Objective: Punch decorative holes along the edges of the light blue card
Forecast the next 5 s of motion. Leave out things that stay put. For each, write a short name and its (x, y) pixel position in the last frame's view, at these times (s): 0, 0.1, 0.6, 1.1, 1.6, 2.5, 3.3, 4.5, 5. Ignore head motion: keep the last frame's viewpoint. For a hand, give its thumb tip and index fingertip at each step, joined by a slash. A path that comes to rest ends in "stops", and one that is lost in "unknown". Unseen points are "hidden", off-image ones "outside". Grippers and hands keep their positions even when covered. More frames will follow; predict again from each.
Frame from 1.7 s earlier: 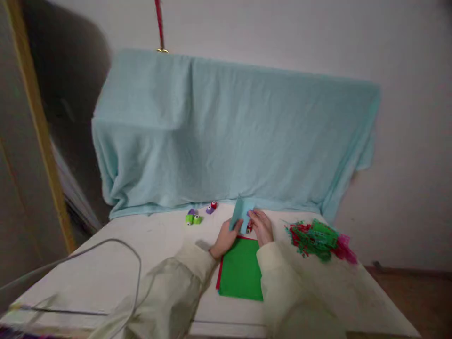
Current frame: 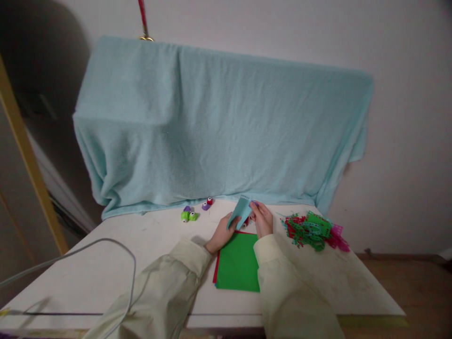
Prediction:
light blue card: (240, 213) (240, 213) (241, 214) (238, 212) (239, 212) (239, 212) (236, 208) (231, 205) (231, 205)
purple craft punch: (251, 204) (252, 204) (253, 204) (248, 205) (250, 204) (252, 207) (245, 207) stops
left hand: (240, 218)/(240, 222) (239, 218)/(240, 222) (241, 219)/(243, 223) (238, 216)/(239, 221) (238, 217)/(238, 222) (241, 219)/(243, 223) (237, 217)/(238, 221) (235, 213)/(234, 211) (235, 212)/(231, 205)
right hand: (253, 205)/(253, 202) (253, 205)/(254, 202) (253, 205)/(254, 202) (250, 206)/(250, 204) (250, 206)/(251, 203) (252, 205)/(253, 204) (246, 208)/(246, 207) stops

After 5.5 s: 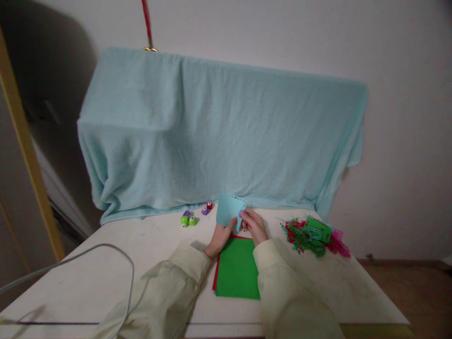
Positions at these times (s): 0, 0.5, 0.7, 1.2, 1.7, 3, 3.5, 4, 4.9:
left hand: (235, 217)/(233, 213) (232, 216)/(233, 220) (232, 216)/(232, 221) (232, 217)/(233, 219) (234, 219)/(235, 224) stops

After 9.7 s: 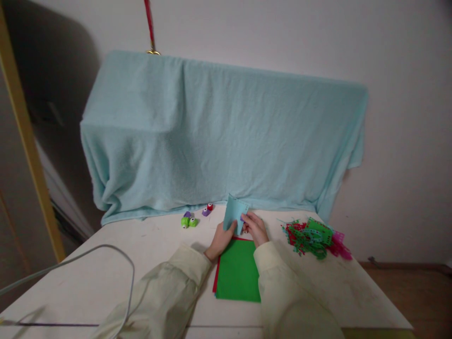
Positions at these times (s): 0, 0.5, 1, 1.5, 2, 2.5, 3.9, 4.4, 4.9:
light blue card: (235, 214) (234, 212) (235, 213) (236, 213) (236, 213) (238, 215) (226, 208) (228, 210) (230, 211)
purple craft punch: (243, 218) (243, 216) (246, 213) (248, 212) (248, 213) (251, 215) (264, 217) (263, 220) (260, 220)
left hand: (237, 221)/(235, 228) (235, 220)/(236, 225) (236, 220)/(236, 225) (236, 221)/(237, 225) (236, 221)/(236, 227) (238, 223)/(238, 230) (231, 216)/(230, 218) (233, 217)/(231, 219) (234, 217)/(233, 220)
right hand: (243, 215)/(242, 215) (241, 218)/(242, 213) (244, 215)/(246, 211) (246, 214)/(248, 211) (246, 214)/(248, 211) (249, 213)/(250, 212) (258, 214)/(264, 213) (258, 218)/(265, 216) (257, 220)/(260, 215)

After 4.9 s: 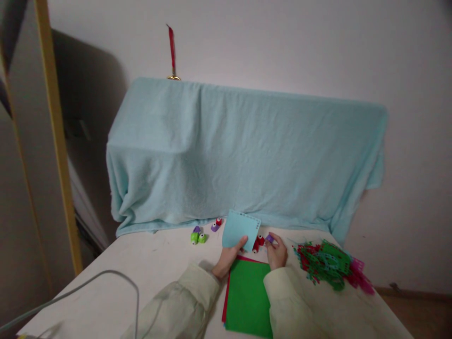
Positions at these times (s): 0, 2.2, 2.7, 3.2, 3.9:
light blue card: (240, 231) (229, 225) stops
left hand: (245, 238)/(243, 240) (232, 232)/(234, 239) stops
right hand: (268, 240)/(270, 234) (250, 243)/(252, 230) (250, 240)/(250, 229) (254, 236)/(248, 229) (259, 242)/(250, 233)

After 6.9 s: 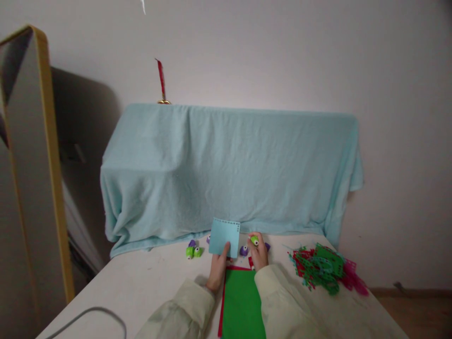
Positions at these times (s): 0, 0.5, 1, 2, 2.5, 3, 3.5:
light blue card: (225, 237) (232, 239) (227, 236) (229, 236) (230, 237) (233, 239) (236, 248)
left hand: (228, 245)/(229, 247) (232, 247)/(238, 258) (238, 248)/(237, 258) (239, 253)/(236, 260) (238, 251)/(236, 258) (241, 253)/(239, 265) (241, 254)/(239, 274)
right hand: (250, 238)/(250, 237) (255, 234)/(256, 238) (258, 234)/(257, 230) (251, 235)/(249, 246) (251, 234)/(249, 246) unknown

